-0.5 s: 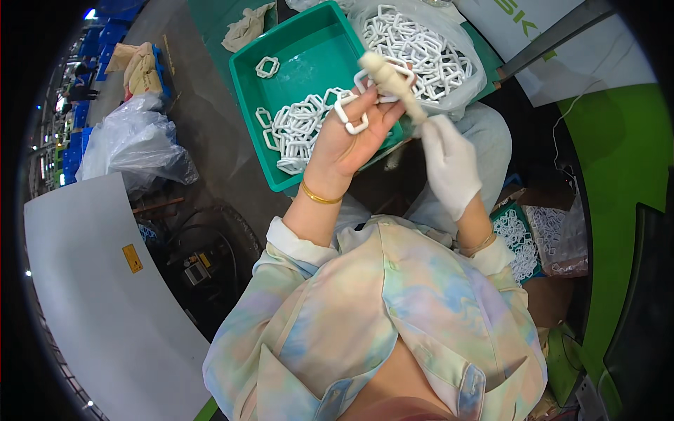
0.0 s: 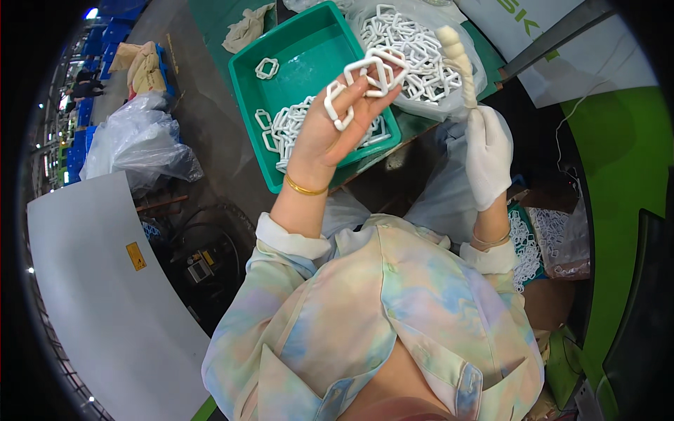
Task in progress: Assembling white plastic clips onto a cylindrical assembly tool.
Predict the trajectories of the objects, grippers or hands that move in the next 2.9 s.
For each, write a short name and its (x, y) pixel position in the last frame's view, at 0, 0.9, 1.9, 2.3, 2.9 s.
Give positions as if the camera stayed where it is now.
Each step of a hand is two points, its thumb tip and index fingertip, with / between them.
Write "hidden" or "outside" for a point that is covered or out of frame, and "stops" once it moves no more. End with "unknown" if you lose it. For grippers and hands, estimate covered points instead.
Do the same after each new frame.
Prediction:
cloth-wrapped cylindrical tool: (461, 67) (503, 83) (481, 77) (477, 82) (422, 90)
bunch of white plastic clips: hidden hidden (349, 110) (357, 99) (349, 93)
left hand: (365, 76)/(383, 56) (312, 68)/(313, 52) (345, 117)/(350, 104) (355, 102)/(359, 90) (344, 96)/(349, 83)
right hand: (473, 112)/(466, 117) (506, 125)/(495, 129) (490, 120)/(479, 126) (486, 126)/(476, 129) (446, 131)/(439, 130)

